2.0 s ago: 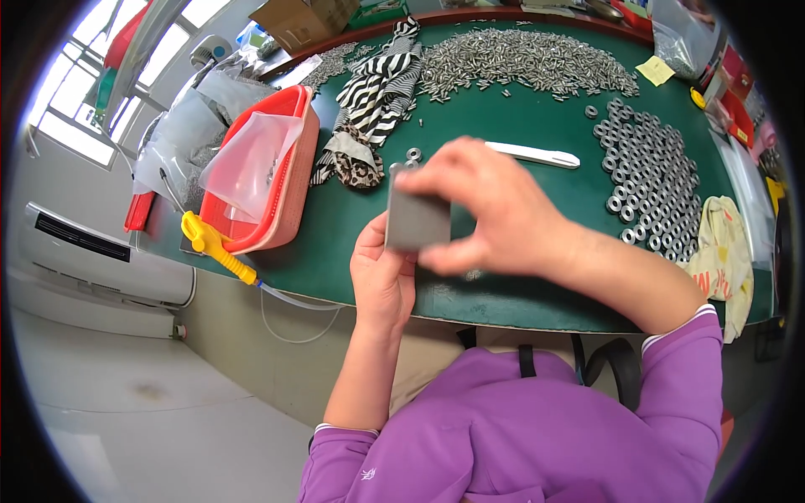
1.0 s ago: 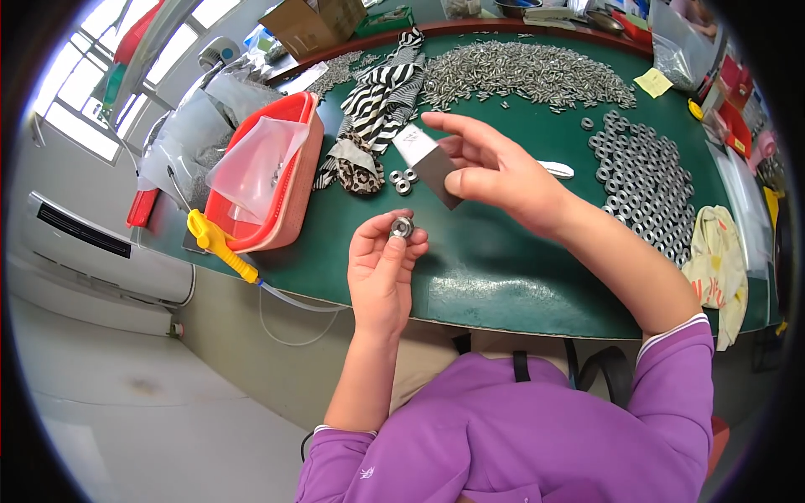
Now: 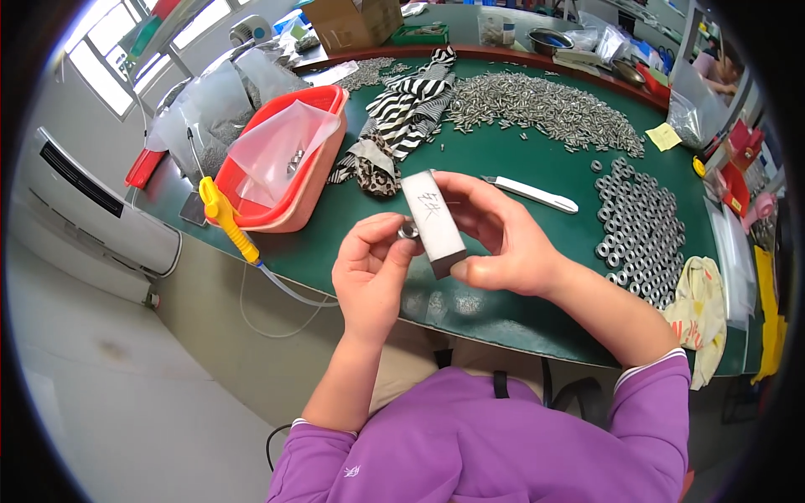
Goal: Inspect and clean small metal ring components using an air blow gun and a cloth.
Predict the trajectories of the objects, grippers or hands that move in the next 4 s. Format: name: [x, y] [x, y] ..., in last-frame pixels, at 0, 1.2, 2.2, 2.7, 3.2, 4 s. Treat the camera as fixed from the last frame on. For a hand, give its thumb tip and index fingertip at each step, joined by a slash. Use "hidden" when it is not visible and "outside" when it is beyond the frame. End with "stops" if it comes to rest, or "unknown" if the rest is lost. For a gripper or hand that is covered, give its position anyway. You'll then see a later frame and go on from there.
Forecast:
gray sanding block: [434, 224] [449, 190] [448, 198] [439, 226] [437, 230] [432, 239]
small metal ring: [409, 230] [381, 232] [402, 239] [411, 246] [410, 241] [401, 235]
left hand: [409, 243]/[399, 222] [360, 235]/[380, 224] [401, 251]/[391, 228] [414, 262]/[397, 240] [413, 255]/[400, 239] [405, 251]/[390, 230]
right hand: [455, 270]/[430, 179] [456, 220]/[459, 159] [463, 227]/[443, 161] [461, 272]/[434, 178] [460, 277]/[432, 183] [454, 283]/[431, 186]

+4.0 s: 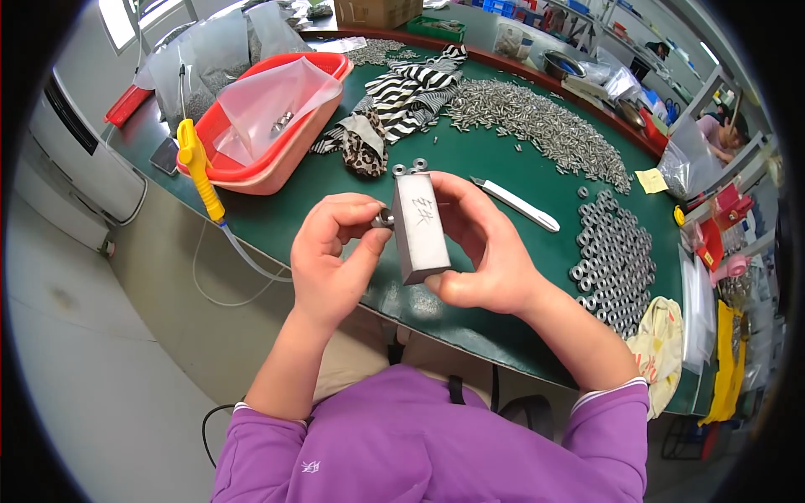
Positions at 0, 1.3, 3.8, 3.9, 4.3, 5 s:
gray sanding block: [420, 228] [443, 181] [445, 231] stops
small metal ring: [384, 219] [413, 263] [361, 222] stops
white utility knife: [517, 204] [517, 204] [517, 204] [517, 204] [517, 204] [501, 193]
left hand: [384, 236]/[374, 211] [410, 277]/[406, 248] [344, 224]/[347, 186] [344, 222]/[350, 185] [327, 221]/[351, 195] [337, 217]/[365, 201]
right hand: [434, 279]/[427, 174] [445, 220]/[457, 146] unknown

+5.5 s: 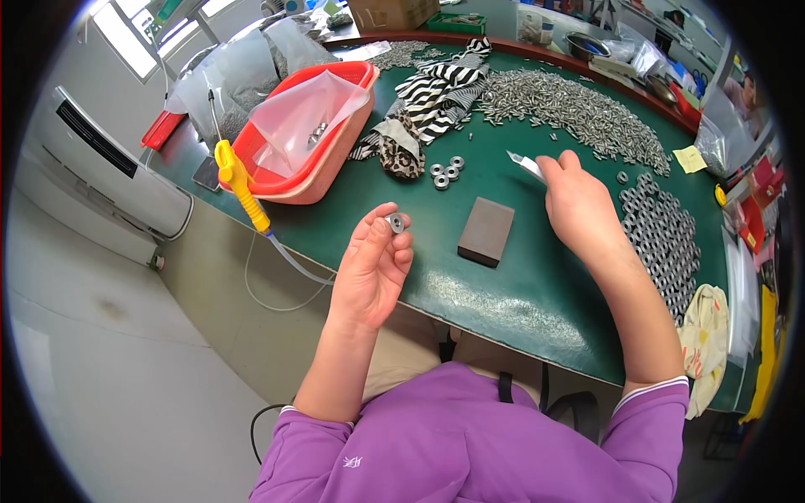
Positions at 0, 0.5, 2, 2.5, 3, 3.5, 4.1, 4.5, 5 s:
small metal ring: [395, 223] [396, 224] [403, 218] [388, 216] [391, 221] [398, 223] [404, 229] [396, 223] [383, 212]
white utility knife: [535, 170] [464, 227] [487, 244] [483, 237] [474, 244] [480, 246] [488, 248] [494, 250] [484, 220]
left hand: [373, 221]/[393, 206] [383, 226]/[397, 206] [396, 223]/[388, 187] [372, 219]/[377, 187] [373, 225]/[377, 190] [394, 228]/[372, 180] [406, 235]/[375, 177] [402, 228]/[361, 172] [369, 213]/[378, 192]
right hand: [556, 190]/[547, 168] [496, 254]/[463, 216] [479, 262]/[455, 239] [472, 257]/[448, 221] [477, 272]/[450, 233] [482, 275]/[452, 237] [491, 285]/[456, 239] [463, 252]/[436, 220] [476, 234]/[449, 208]

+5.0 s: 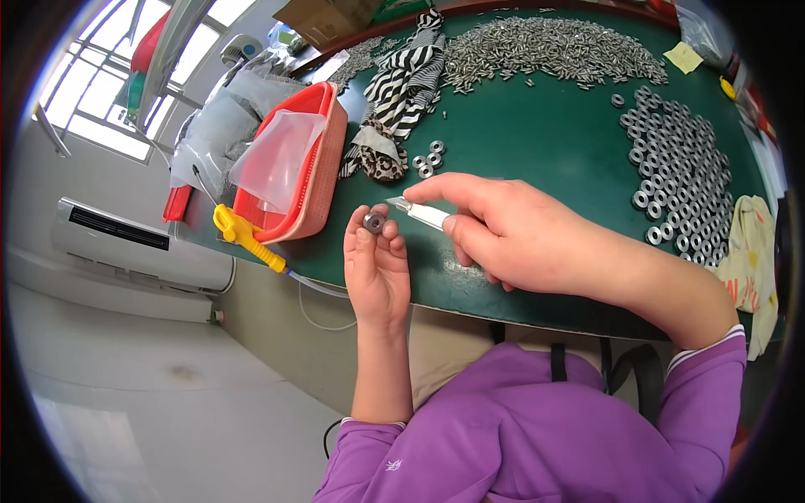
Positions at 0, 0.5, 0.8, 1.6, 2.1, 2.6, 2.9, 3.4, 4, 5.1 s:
small metal ring: [374, 223] [379, 232] [373, 235] [390, 234] [397, 231] [383, 225] [373, 228] [381, 232] [392, 233] [370, 231]
white utility knife: [431, 216] [429, 240] [424, 242] hidden hidden [426, 242] [421, 228] hidden hidden hidden
left hand: [360, 229]/[363, 205] [364, 238]/[366, 213] [352, 243]/[361, 215] [384, 241]/[365, 199] [399, 236]/[362, 194] [384, 234]/[347, 195] [361, 240]/[365, 210] [366, 240]/[373, 210] [373, 234]/[389, 212] [358, 241]/[356, 208]
right hand: [456, 222]/[425, 202] [453, 250]/[420, 222] [461, 257]/[421, 227] [479, 264]/[432, 233] [484, 268]/[438, 229] [448, 257]/[420, 232] [458, 244]/[427, 213] [465, 265]/[446, 252] [467, 255]/[436, 241] [475, 251]/[426, 222]

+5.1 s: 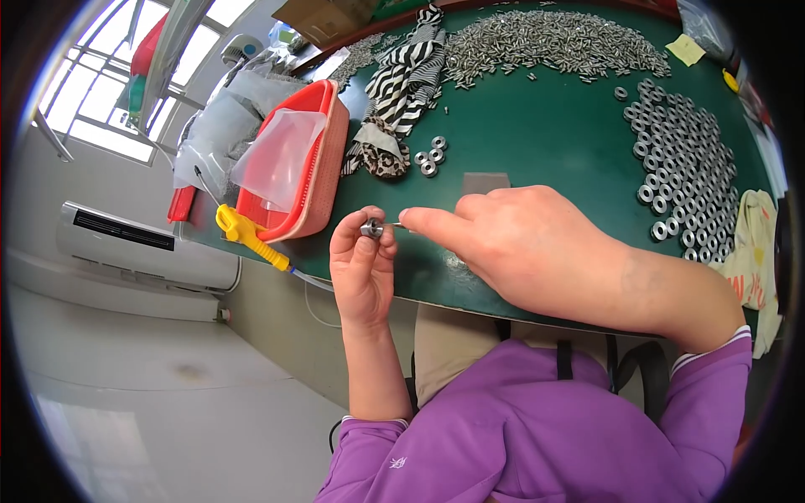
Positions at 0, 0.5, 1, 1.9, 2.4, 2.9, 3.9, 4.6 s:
small metal ring: [372, 229] [382, 234] [395, 234] [386, 232] [370, 230] [385, 233] [393, 222] [392, 222]
white utility knife: hidden [458, 229] [461, 233] [433, 240] [426, 238] [434, 231] [450, 218] hidden
left hand: [361, 239]/[358, 206] [382, 240]/[346, 194] [399, 240]/[350, 191] [394, 240]/[335, 196] [372, 235]/[327, 196] [390, 238]/[329, 194] [384, 223]/[366, 181] [388, 226]/[357, 182]
right hand: [478, 248]/[428, 220] [479, 253]/[450, 236] [487, 267]/[438, 226] [456, 257]/[437, 245] [463, 256]/[435, 232] [477, 263]/[461, 252] [479, 246]/[449, 224] [483, 246]/[433, 214]

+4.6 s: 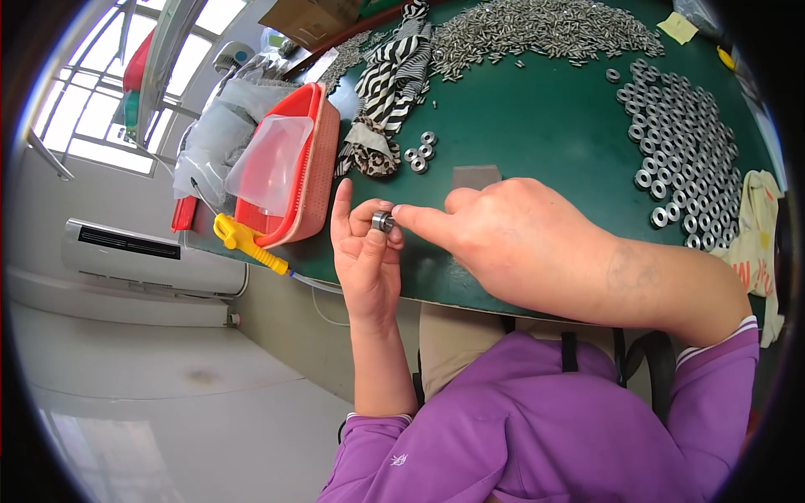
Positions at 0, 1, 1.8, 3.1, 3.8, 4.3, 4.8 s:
small metal ring: [382, 221] [378, 223] [382, 219] [344, 218] [281, 288] [272, 328] [265, 336]
white utility knife: hidden [410, 232] [415, 224] [454, 217] [534, 137] stops
yellow air blow gun: [243, 240] [243, 240] [243, 240] [243, 240] [243, 240] [255, 231] [310, 360]
left hand: [378, 227]/[346, 184] [373, 230]/[340, 188] [374, 223]/[347, 188] [341, 226]/[311, 192] [272, 294]/[275, 279] [265, 337]/[264, 324] [258, 341]/[258, 329]
right hand: [472, 242]/[420, 213] [453, 248]/[427, 225] [451, 233]/[425, 215] [439, 194]/[415, 194] [458, 162]/[425, 129] [256, 248]/[262, 209] [323, 366]/[323, 348]

